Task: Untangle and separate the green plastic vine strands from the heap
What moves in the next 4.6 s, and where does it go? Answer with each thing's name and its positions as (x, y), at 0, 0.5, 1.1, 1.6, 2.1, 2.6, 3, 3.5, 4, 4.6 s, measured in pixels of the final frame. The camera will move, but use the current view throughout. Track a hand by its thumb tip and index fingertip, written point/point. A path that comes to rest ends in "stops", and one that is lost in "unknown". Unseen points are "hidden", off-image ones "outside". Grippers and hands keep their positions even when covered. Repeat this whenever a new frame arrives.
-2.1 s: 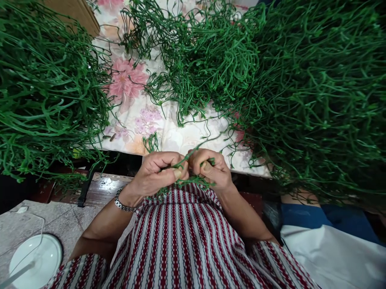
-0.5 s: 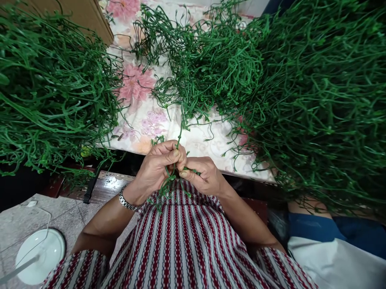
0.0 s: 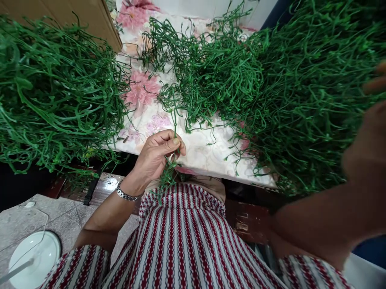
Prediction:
green plastic vine sprig: (171, 165) (167, 166) (182, 156) (178, 162) (181, 160) (174, 158) (176, 158) (176, 165) (176, 170) (170, 165)
left hand: (183, 140)/(177, 147) (182, 137)/(181, 144) (195, 131)/(200, 125) (177, 162)/(182, 158) (175, 163)/(180, 165) (175, 161)/(176, 165) (173, 160)/(175, 164) (176, 169)/(167, 177) (180, 181)/(160, 188) (173, 168)/(160, 177)

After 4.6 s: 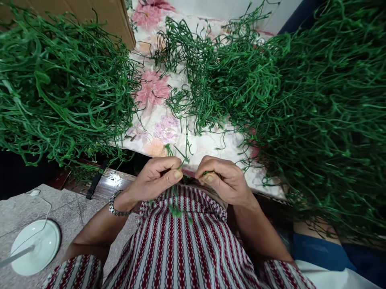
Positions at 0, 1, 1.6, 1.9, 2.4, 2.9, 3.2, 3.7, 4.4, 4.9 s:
green plastic vine sprig: (180, 169) (193, 170) (190, 170) (187, 173) (185, 182) (186, 186) (185, 179) (193, 182) (182, 169) (185, 171)
left hand: (182, 172)/(168, 180) (194, 173)/(200, 170) (190, 174)/(195, 171) (187, 167)/(187, 173) (190, 173)/(184, 182) (190, 175)/(183, 184) (189, 170)/(184, 180) (191, 180)/(188, 192) (165, 157)/(159, 166) (163, 151)/(159, 165)
right hand: (206, 175)/(199, 178) (189, 183)/(188, 172) (185, 179)/(188, 179) (186, 183)/(188, 185) (190, 197)/(179, 191) (194, 198)/(180, 192) (188, 192)/(184, 187) (197, 196)/(198, 199) (207, 178)/(204, 183) (196, 179)/(196, 176)

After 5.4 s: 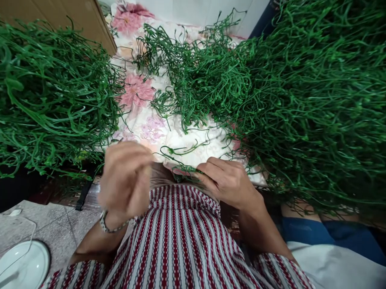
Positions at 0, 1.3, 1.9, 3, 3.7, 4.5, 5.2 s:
green plastic vine sprig: (183, 164) (184, 179) (188, 185) (184, 189) (180, 173) (180, 187) (187, 172)
right hand: (198, 173)/(199, 173) (184, 183)/(185, 180) (189, 175)/(187, 176) (183, 195)/(189, 198) (174, 177)/(177, 169) (178, 193)/(184, 194) (179, 174)/(179, 168)

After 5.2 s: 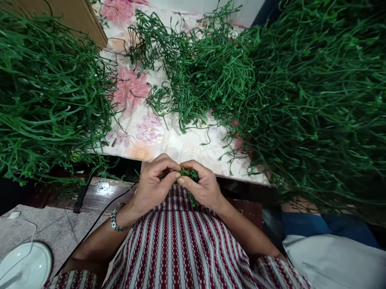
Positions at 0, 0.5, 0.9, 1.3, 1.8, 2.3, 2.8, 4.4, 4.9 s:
green plastic vine sprig: (186, 175) (197, 184) (200, 187) (196, 206) (205, 184) (199, 183) (193, 186) (171, 165) (194, 165)
left hand: (180, 172)/(182, 171) (191, 182)/(194, 185) (199, 184)/(197, 186) (200, 201)/(188, 210) (200, 168)/(195, 176) (203, 170)/(206, 173) (197, 163)/(198, 171) (176, 141)/(176, 156) (198, 166)/(201, 172)
right hand: (178, 178)/(178, 171) (194, 187)/(194, 185) (202, 188)/(206, 186) (199, 207)/(203, 207) (217, 179)/(215, 182) (188, 182)/(190, 177) (193, 180)/(187, 182) unknown

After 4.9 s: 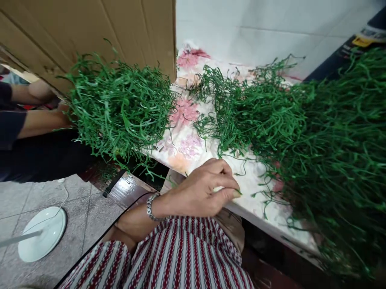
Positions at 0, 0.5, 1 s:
green plastic vine sprig: (235, 191) (113, 2) hidden
left hand: (240, 193)/(241, 200) outside (73, 106)/(70, 82)

